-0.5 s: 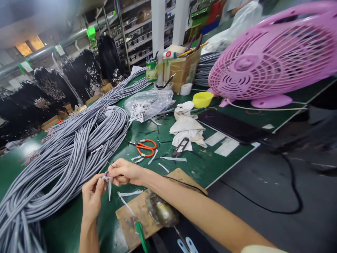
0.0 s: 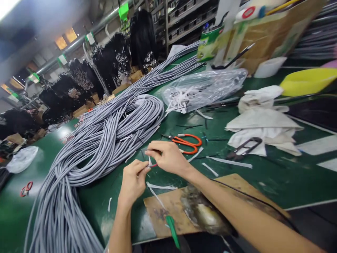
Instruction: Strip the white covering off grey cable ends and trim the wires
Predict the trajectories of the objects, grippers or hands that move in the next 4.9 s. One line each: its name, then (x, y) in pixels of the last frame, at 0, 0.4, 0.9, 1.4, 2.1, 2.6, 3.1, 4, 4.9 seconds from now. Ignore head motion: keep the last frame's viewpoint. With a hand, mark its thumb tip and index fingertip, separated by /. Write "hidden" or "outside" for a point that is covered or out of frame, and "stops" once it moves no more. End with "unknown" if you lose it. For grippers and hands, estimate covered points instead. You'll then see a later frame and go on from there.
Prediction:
orange-handled scissors: (185, 143) (185, 143) (185, 143) (173, 139) (151, 172) (158, 164) (155, 162) (152, 163) (150, 159)
grey cable: (149, 165) (139, 158) (133, 157) (130, 159) (129, 163) (129, 162) (137, 162) stops
left hand: (149, 166)/(155, 166) (136, 155)/(139, 168) (132, 153)/(135, 158) (132, 160)/(135, 154) (128, 164)/(136, 176) (128, 163)/(130, 157) (138, 162)/(134, 153) (142, 158)/(140, 154) (134, 154)/(135, 159)
right hand: (147, 150)/(152, 157) (137, 162)/(149, 169) (147, 166)/(156, 170) (176, 143)/(173, 142) (138, 169)/(147, 169) (141, 153)/(159, 161) (137, 159)/(147, 160) stops

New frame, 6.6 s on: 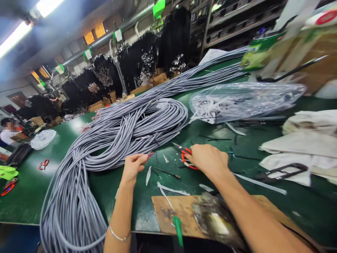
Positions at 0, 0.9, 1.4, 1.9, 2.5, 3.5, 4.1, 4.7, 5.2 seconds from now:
grey cable: hidden (108, 162) (63, 194) (121, 139) (156, 152) (159, 155) (154, 150) (156, 152) (156, 153)
thin black blade tool: (166, 173) (168, 160) (164, 167) (166, 164) (178, 155) (172, 146) (167, 145) (171, 153) (170, 152)
left hand: (149, 152)/(149, 157) (109, 164)/(113, 160) (55, 198)/(67, 193) (125, 143)/(126, 137) (159, 158)/(164, 155) (160, 156)/(166, 153) (153, 153)/(157, 149) stops

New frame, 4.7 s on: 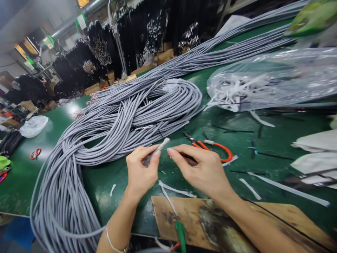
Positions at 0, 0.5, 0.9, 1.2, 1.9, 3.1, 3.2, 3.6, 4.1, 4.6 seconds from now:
grey cable: (159, 148) (159, 149) (161, 152) (156, 150) (160, 147) (158, 146) (158, 146) (163, 151) (161, 149) (169, 155)
thin black blade tool: (187, 158) (189, 157) (188, 158) hidden hidden hidden hidden (188, 156) (184, 157) (192, 149)
left hand: (158, 151)/(163, 146) (159, 151)/(163, 147) (162, 154)/(166, 149) (157, 152)/(161, 148) (158, 150)/(160, 148) (158, 150)/(161, 147) (157, 150)/(161, 147) (161, 153)/(167, 148) (162, 153)/(163, 151) (179, 157)/(176, 167)
right hand: (169, 149)/(167, 160) (170, 148)/(170, 158) (169, 150)/(167, 158) (161, 162)/(162, 171) (171, 148)/(171, 155) (171, 145)/(170, 149) (170, 146)/(169, 151) (169, 147)/(170, 158) (167, 150)/(163, 150) (176, 144)/(175, 151)

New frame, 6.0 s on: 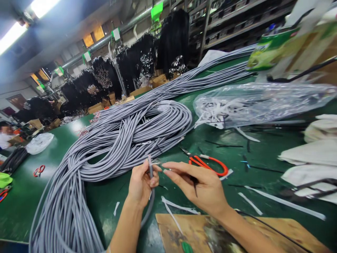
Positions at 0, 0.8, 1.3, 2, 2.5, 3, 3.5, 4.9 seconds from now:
grey cable: (151, 171) (161, 167) (159, 166) (163, 167) (162, 170) (158, 165) (162, 169) (163, 166)
thin black blade tool: (191, 180) (190, 177) (186, 166) (183, 170) (181, 173) (177, 173) (182, 172) (195, 161)
left hand: (151, 159)/(157, 169) (163, 167)/(165, 160) (161, 168)/(163, 162) (160, 171)/(166, 163) (162, 174)/(167, 167) (157, 169)/(161, 166) (163, 171)/(166, 169) (166, 168)/(166, 168)
right hand: (165, 169)/(159, 170) (169, 165)/(168, 162) (170, 163)/(173, 163) (172, 164)/(173, 171) (162, 169)/(166, 180) (166, 168)/(163, 170) (171, 163)/(167, 168) (174, 155)/(176, 162)

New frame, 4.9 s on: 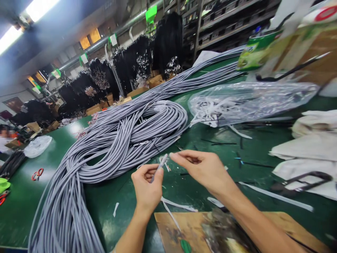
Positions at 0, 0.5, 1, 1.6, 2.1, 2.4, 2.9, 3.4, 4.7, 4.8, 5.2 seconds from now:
grey cable: (161, 165) (162, 166) (163, 166) (169, 170) (164, 164) (161, 163) (162, 166) (164, 172) (157, 171) (160, 172) (150, 160)
thin black blade tool: (191, 160) (181, 165) (182, 167) (195, 157) hidden hidden hidden (184, 162) hidden hidden hidden
left hand: (163, 167)/(163, 167) (168, 166)/(167, 173) (168, 166)/(165, 174) (173, 169)/(172, 182) (168, 167)/(166, 173) (164, 166)/(160, 170) (164, 166)/(167, 176) (165, 170)/(170, 183) (159, 164)/(152, 183) (162, 165)/(157, 184) (151, 160)/(154, 159)
right hand: (171, 154)/(173, 161) (164, 162)/(166, 168) (167, 165)/(165, 167) (172, 157)/(169, 156) (161, 163)/(166, 170) (162, 164)/(164, 168) (161, 160)/(164, 166) (162, 162)/(167, 171) (159, 168)/(165, 179) (160, 166)/(171, 178) (159, 163)/(162, 175)

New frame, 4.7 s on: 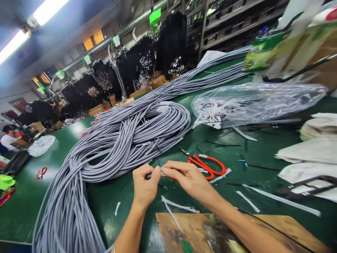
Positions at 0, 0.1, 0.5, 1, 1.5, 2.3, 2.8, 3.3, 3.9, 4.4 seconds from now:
orange-handled scissors: (206, 165) (206, 165) (206, 165) (206, 165) (206, 165) (206, 165) (206, 165) (193, 161) (170, 170) (175, 174)
grey cable: (158, 171) (161, 172) (151, 161) (158, 164) (164, 176) (157, 168) (153, 159) (151, 160) (146, 161) (146, 162)
thin black blade tool: hidden hidden hidden (176, 163) (179, 171) hidden hidden (159, 187) stops
left hand: (160, 165)/(153, 183) (164, 166)/(158, 184) (153, 160)/(156, 160) (159, 165)/(165, 164) (167, 177)/(173, 180) (161, 169)/(163, 167) (155, 163)/(156, 159) (157, 162)/(157, 161) (151, 160)/(152, 160) (153, 161)/(152, 161)
right hand: (160, 168)/(166, 179) (162, 167)/(172, 178) (160, 163)/(163, 175) (165, 161)/(165, 166) (169, 168)/(173, 177) (162, 166)/(164, 177) (167, 156)/(170, 166) (198, 159)/(195, 157) (163, 163)/(160, 157) (161, 163)/(171, 173)

